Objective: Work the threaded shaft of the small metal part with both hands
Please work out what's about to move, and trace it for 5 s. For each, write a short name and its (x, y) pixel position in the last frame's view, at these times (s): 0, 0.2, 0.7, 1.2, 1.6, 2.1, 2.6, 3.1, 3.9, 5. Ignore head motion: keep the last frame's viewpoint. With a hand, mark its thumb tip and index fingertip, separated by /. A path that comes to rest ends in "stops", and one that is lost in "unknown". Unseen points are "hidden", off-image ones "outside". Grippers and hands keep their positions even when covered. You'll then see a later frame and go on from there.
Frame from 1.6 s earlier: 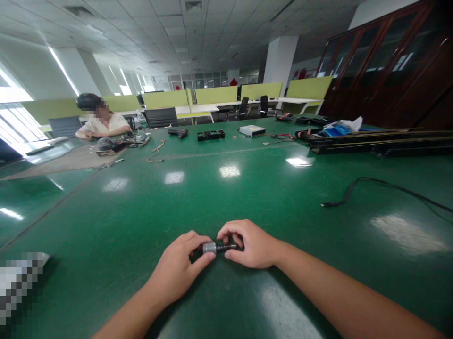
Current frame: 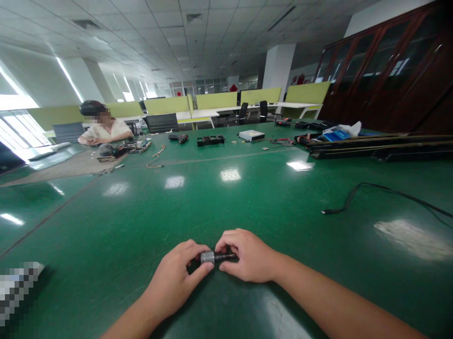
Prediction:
small black coil spring: (220, 257) (220, 256) (220, 257) (222, 258) (222, 257) (227, 254) (233, 252) (239, 248) (218, 255) (218, 256)
right hand: (223, 269)/(217, 257) (221, 266)/(217, 258) (223, 266)/(221, 260) (225, 265)/(222, 260) (225, 267)/(223, 260) (228, 261)/(227, 257) (232, 258)/(231, 256) (238, 254)/(237, 251) (229, 265)/(213, 243) (218, 264)/(214, 257)

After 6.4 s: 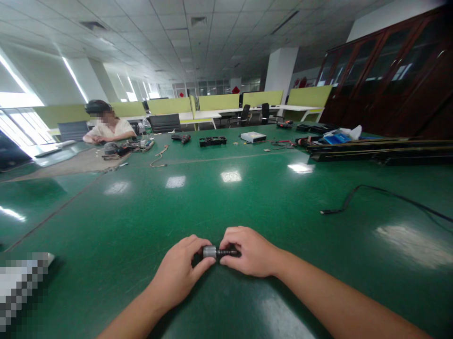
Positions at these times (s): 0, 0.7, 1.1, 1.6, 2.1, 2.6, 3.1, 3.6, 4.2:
small black coil spring: (224, 252) (227, 252) (229, 249) (240, 241) (235, 243) (219, 249) (221, 248) (221, 250) (223, 251)
right hand: (224, 262)/(222, 254) (229, 258)/(228, 253) (230, 256)/(230, 252) (238, 247)/(238, 246) (232, 251)/(229, 247) (229, 257)/(216, 238) (226, 258)/(218, 246) (220, 257)/(217, 252) (222, 258)/(219, 253)

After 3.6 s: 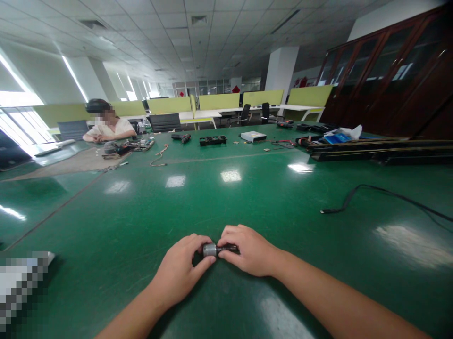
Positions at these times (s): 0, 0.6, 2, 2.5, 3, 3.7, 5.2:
small black coil spring: (222, 249) (223, 250) (225, 249) (228, 246) (241, 240) (219, 246) (221, 250)
right hand: (220, 255)/(217, 251) (222, 257)/(219, 252) (226, 254)/(225, 251) (227, 253)/(226, 250) (238, 245)/(238, 245) (229, 253)/(216, 236) (224, 258)/(218, 252)

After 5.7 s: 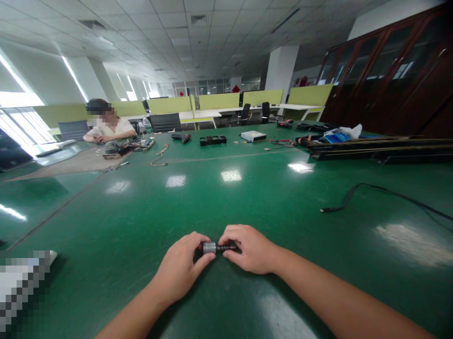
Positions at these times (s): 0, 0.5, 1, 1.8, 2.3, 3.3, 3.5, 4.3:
small black coil spring: (222, 248) (223, 248) (224, 248) (231, 246) (241, 240) (220, 246) stops
right hand: (226, 255)/(220, 250) (225, 256)/(221, 250) (225, 254)/(223, 249) (232, 251)/(231, 248) (241, 245)/(240, 242) (226, 249)/(215, 238) (226, 249)/(214, 238) (224, 251)/(217, 236)

